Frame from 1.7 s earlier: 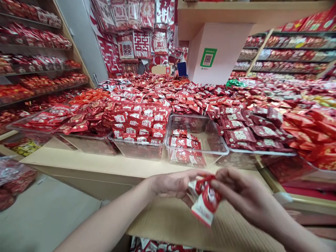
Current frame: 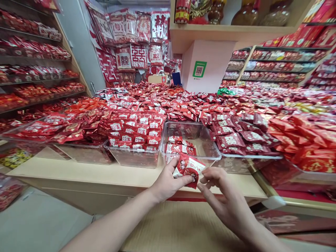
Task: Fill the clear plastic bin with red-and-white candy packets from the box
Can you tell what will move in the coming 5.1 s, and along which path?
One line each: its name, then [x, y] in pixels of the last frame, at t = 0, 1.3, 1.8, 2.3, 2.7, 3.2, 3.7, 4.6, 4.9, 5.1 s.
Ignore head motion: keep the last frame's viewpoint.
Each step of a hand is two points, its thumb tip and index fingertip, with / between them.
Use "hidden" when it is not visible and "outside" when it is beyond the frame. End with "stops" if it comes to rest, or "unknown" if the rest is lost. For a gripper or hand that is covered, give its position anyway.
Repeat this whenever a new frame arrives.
small bunch of red-and-white candy packets: [181, 167] [190, 184] [186, 184] [187, 179] [185, 182] [187, 178] [189, 176] [186, 178] [185, 180] [186, 181]
left hand: [194, 178]/[191, 162] [196, 194]/[199, 185] [192, 192]/[195, 184] [188, 190]/[192, 177] [191, 191]/[196, 182] [187, 180]/[189, 176] [182, 169]/[190, 172] [190, 184]/[189, 164] [190, 189]/[191, 167] [190, 193]/[191, 172]
right hand: [204, 189]/[202, 179] [192, 133]/[190, 131] [190, 137]/[188, 139] unknown

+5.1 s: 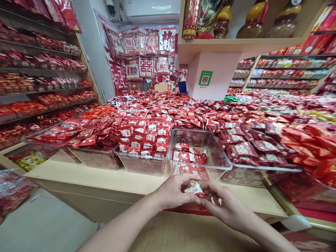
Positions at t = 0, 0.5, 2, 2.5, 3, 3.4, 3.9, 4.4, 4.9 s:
small bunch of red-and-white candy packets: [196, 190] [195, 192] hidden [204, 159] [203, 158] [203, 157] [203, 157] hidden hidden
left hand: [201, 204]/[201, 182] [200, 201]/[201, 182] [195, 198]/[197, 193] [193, 200]/[196, 194] [192, 201]/[196, 194] [192, 201]/[195, 195] [193, 202]/[196, 196] stops

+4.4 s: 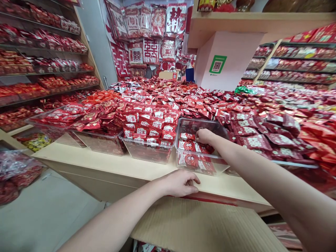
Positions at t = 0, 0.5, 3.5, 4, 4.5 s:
handful of red-and-white candy packets: hidden hidden [218, 227] [193, 196] [196, 194]
left hand: [198, 191]/[201, 185] [198, 191]/[200, 186] [208, 171]/[232, 194] [198, 182]/[209, 194] [208, 195]/[212, 189]
right hand: [197, 139]/[198, 138] [198, 138]/[198, 137] [239, 239]/[231, 240] [210, 209]/[202, 199] [217, 202]/[202, 179]

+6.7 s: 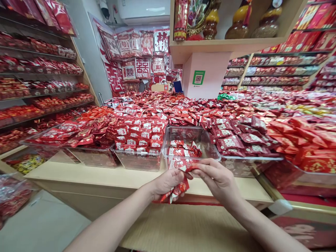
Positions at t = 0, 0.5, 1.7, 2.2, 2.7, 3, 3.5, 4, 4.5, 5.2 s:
handful of red-and-white candy packets: [176, 190] [177, 184] [174, 195] [173, 198] [174, 195] [175, 195] [175, 193] [173, 194] [176, 186] [168, 185]
red-and-white candy packet: [188, 168] [185, 169] [176, 142] [172, 146] [173, 145] stops
left hand: [183, 172]/[190, 180] [186, 170]/[189, 169] [190, 193]/[189, 187] [189, 194]/[189, 187] [190, 194]/[189, 187] [190, 194]/[190, 187] [181, 198]/[190, 187] [182, 197]/[190, 178] [185, 189]/[186, 177] [180, 190]/[185, 169]
right hand: [198, 172]/[191, 168] [192, 174]/[190, 166] [182, 144]/[180, 139] [176, 147]/[179, 146] [176, 150]/[179, 147] [180, 140]/[182, 141] [182, 144]/[182, 145] [183, 184]/[185, 188] [183, 171]/[189, 177] [186, 170]/[190, 174]

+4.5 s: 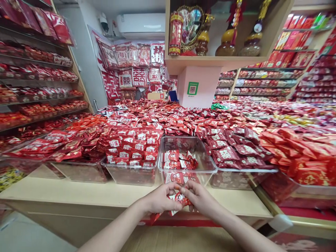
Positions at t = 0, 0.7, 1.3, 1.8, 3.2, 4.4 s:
handful of red-and-white candy packets: [172, 204] [164, 204] [160, 200] [160, 206] [153, 211] [152, 209]
red-and-white candy packet: [181, 199] [180, 195] [180, 190] [182, 200] [179, 156] [185, 159]
left hand: [182, 209]/[183, 194] [177, 211]/[182, 185] [178, 196]/[179, 183] [179, 204]/[178, 200] [177, 204]/[178, 200] [177, 200]/[179, 197]
right hand: [179, 188]/[186, 194] [183, 186]/[188, 190] [182, 197]/[182, 192] [182, 196]/[187, 204] [181, 155]/[180, 154] [184, 154]/[183, 154]

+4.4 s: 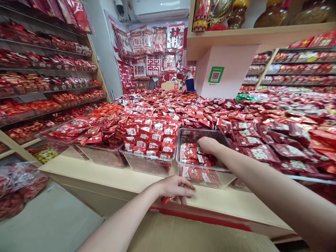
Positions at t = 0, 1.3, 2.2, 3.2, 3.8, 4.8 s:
handful of red-and-white candy packets: [168, 199] [168, 198] [184, 208] [194, 190] [197, 184] [219, 151]
left hand: [195, 194]/[196, 191] [194, 193]/[195, 190] [191, 174]/[196, 187] [190, 194]/[202, 201] [200, 190]/[199, 172] [196, 202]/[196, 196]
right hand: [202, 147]/[200, 147] [205, 145]/[204, 147] [186, 202]/[188, 188] [200, 198]/[201, 193] [202, 190]/[200, 179] [226, 145]/[221, 145]

